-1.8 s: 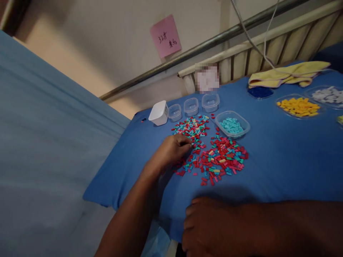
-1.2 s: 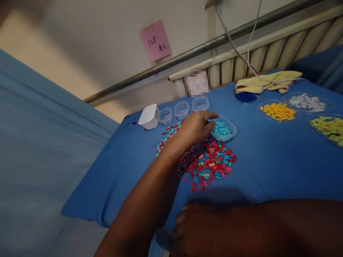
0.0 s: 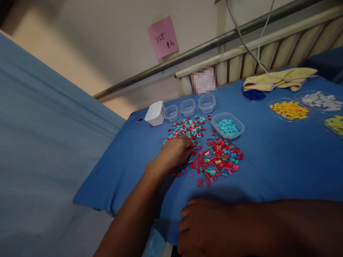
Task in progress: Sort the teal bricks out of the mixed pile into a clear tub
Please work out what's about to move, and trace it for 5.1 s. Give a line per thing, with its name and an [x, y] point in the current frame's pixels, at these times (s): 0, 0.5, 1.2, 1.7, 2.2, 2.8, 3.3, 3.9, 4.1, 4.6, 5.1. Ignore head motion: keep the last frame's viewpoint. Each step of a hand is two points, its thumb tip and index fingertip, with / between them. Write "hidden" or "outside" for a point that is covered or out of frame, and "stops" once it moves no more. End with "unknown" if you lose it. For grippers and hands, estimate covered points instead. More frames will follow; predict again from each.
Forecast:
left hand: [190, 151]/[192, 152] [196, 144]/[200, 147] [220, 123]/[224, 119] [195, 137]/[201, 137] [197, 135]/[199, 136] [214, 125]/[216, 124] [196, 144]/[196, 137] [208, 184]/[209, 164] [194, 164]/[199, 158] [191, 145]/[195, 148] [195, 139]/[197, 139]

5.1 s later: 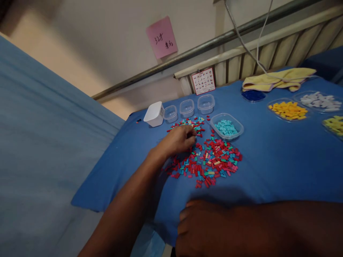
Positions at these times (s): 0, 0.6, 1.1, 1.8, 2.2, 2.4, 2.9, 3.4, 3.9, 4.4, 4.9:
left hand: [194, 140]/[196, 140] [202, 147]/[204, 150] [203, 150]/[207, 150] [176, 138]/[177, 138] [180, 151]/[186, 147] [182, 153]/[183, 153] [184, 156]/[188, 156] [202, 138]/[205, 138] [189, 128]/[192, 129] [179, 148]/[185, 147] [183, 152]/[185, 152]

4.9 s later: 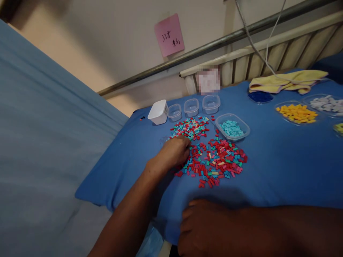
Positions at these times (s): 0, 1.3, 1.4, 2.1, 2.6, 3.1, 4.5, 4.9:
left hand: [186, 150]/[188, 151] [173, 149]/[178, 148] [176, 151]/[180, 152] [169, 156]/[173, 157] [201, 163]/[204, 155] [172, 150]/[178, 149] [177, 154]/[180, 150] [177, 155]/[181, 151]

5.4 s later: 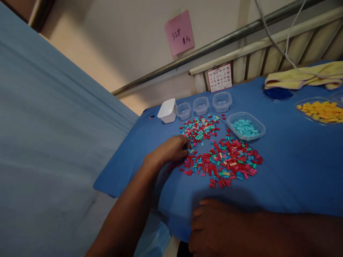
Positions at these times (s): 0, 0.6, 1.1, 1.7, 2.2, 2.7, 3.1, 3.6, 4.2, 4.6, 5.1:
left hand: [184, 152]/[187, 152] [185, 152]/[188, 152] [187, 149]/[188, 144] [237, 115]/[242, 114] [229, 130]/[227, 133] [228, 118]/[226, 122] [207, 121]/[209, 122] [188, 151]/[191, 152] [186, 150]/[190, 150] [180, 145]/[182, 146] [201, 141]/[201, 145]
right hand: outside/[198, 253] outside/[198, 253] outside/[198, 251] [196, 252]/[199, 248] [195, 253]/[196, 250] [194, 247]/[198, 244] outside/[199, 250] outside/[198, 251] outside/[200, 252] outside/[199, 252] outside/[199, 252]

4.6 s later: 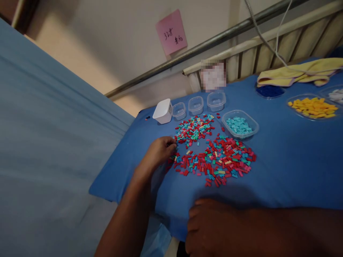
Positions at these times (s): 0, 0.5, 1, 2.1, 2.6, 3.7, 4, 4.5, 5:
left hand: [176, 145]/[178, 147] [196, 141]/[197, 145] [224, 124]/[225, 124] [171, 155]/[173, 156] [169, 149]/[172, 150] [200, 144]/[200, 143] [219, 119]/[221, 113] [182, 148]/[174, 139] [198, 146]/[186, 135]
right hand: outside/[197, 253] outside/[197, 252] [193, 253]/[197, 249] outside/[196, 253] outside/[195, 251] [188, 256]/[194, 245] unknown

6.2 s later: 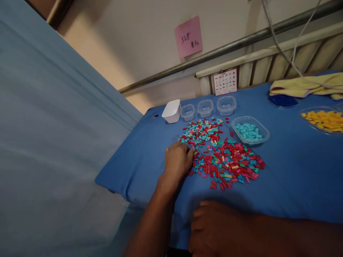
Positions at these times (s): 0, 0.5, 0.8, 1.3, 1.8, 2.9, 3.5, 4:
left hand: [193, 149]/[189, 154] [188, 147]/[191, 146] [191, 148]/[193, 151] [205, 151]/[210, 151] [205, 150]/[209, 151] [211, 140]/[213, 144] [207, 145]/[210, 148] [208, 152]/[210, 153]
right hand: outside/[194, 251] outside/[192, 248] outside/[191, 250] [188, 256]/[192, 247] [191, 255]/[195, 249] outside/[197, 251] [191, 256]/[196, 250] outside/[197, 249]

